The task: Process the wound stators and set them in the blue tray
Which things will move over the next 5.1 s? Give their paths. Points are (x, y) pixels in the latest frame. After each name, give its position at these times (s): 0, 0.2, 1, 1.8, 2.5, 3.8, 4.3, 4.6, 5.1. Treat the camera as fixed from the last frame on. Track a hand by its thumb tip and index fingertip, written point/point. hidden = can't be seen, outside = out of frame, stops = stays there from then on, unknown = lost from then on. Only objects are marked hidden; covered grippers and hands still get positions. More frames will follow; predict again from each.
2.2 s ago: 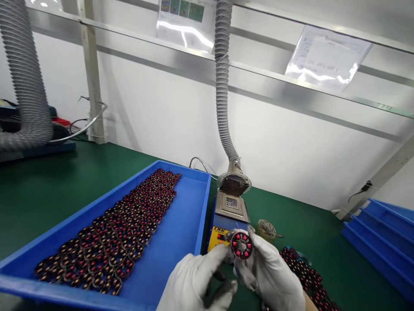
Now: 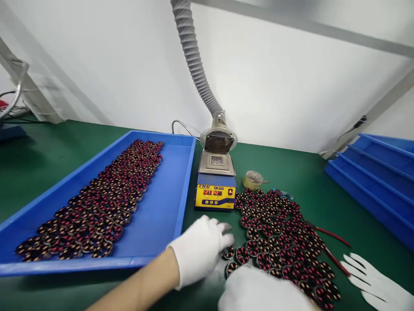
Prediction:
round stator with copper windings: hidden (228, 251) (245, 191) (237, 194) (224, 192) (224, 190) (228, 190) (226, 194) (228, 187)
left hand: (221, 248)/(233, 243) (222, 252)/(231, 252) (226, 196)/(235, 173) (227, 196)/(236, 188) (198, 179)/(208, 177) (225, 195)/(222, 176) (216, 192)/(224, 184) (187, 177)/(187, 173) (188, 171)/(190, 167)

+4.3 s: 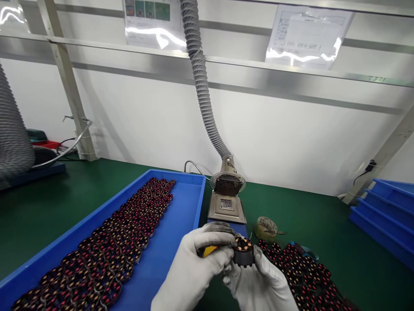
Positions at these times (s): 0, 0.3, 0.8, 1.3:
left hand: (231, 252)/(238, 244) (205, 235)/(206, 231) (208, 231)/(210, 227) (207, 231)/(207, 228)
right hand: (251, 250)/(237, 237) (248, 245)/(240, 243) (232, 258)/(245, 232) (238, 261)/(253, 263)

